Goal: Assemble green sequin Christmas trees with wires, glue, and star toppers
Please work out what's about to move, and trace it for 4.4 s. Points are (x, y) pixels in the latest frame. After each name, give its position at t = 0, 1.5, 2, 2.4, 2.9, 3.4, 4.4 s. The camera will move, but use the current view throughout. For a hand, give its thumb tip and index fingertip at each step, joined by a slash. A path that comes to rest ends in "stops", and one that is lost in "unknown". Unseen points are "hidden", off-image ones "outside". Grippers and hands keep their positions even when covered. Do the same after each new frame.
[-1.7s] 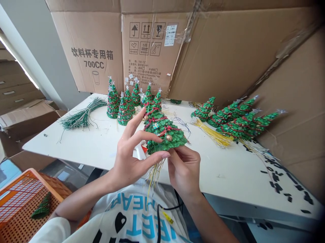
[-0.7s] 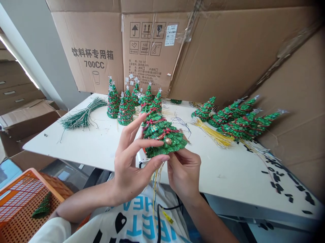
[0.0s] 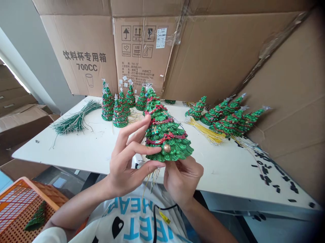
green Christmas tree with star topper and wires: (164, 132) (168, 126) (170, 127) (168, 126) (164, 125) (166, 127) (163, 124)
left hand: (163, 163)/(163, 151) (160, 160)/(164, 156) (164, 166)/(164, 156) (162, 164)/(164, 154) (153, 145)/(154, 136) (155, 146)/(156, 138) (158, 143)/(147, 125)

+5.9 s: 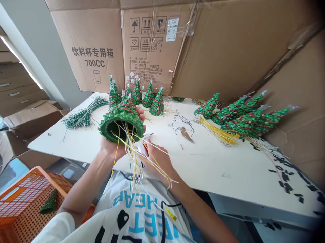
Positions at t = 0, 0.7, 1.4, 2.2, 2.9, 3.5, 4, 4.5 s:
green Christmas tree with star topper and wires: (123, 122) (93, 110) (118, 115) (126, 116) (125, 117) (125, 119) (122, 118) (119, 114)
white hot glue gun: (143, 146) (164, 133) (144, 154) (144, 151) (143, 152) (137, 160) (139, 157) (164, 135)
left hand: (120, 108)/(133, 104) (85, 98)/(100, 90) (104, 101)/(120, 98) (114, 104)/(130, 100) (113, 103)/(130, 99) (112, 104)/(127, 102) (108, 106)/(119, 103) unknown
right hand: (136, 150)/(144, 148) (160, 133)/(158, 134) (137, 162)/(136, 164) (139, 158)/(137, 161) (138, 160)/(140, 166) (140, 166)/(136, 169) (137, 163)/(134, 164) (156, 141)/(152, 141)

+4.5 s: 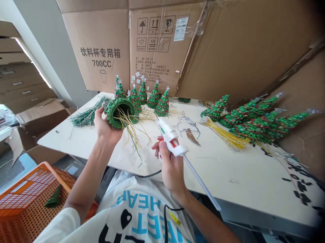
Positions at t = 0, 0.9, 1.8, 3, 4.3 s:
green Christmas tree with star topper and wires: (125, 114) (117, 105) (126, 112) (104, 111) hidden
white hot glue gun: (170, 137) (146, 147) stops
right hand: (162, 142)/(157, 142) (147, 154)/(151, 151) (151, 144)/(153, 143) (157, 140)/(156, 145) (156, 145)/(155, 151)

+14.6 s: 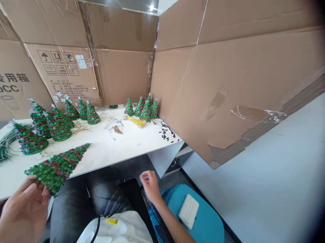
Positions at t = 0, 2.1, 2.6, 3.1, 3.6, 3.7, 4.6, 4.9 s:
green Christmas tree without star: hidden hidden hidden hidden (61, 155) (63, 154) (113, 138) (109, 141)
right hand: (142, 174)/(142, 174) (68, 168)/(71, 159) (83, 157)/(74, 156) (86, 149)/(86, 150) (86, 146)/(89, 148) (86, 146)/(89, 148) (112, 137)/(116, 133) (107, 141)/(114, 136)

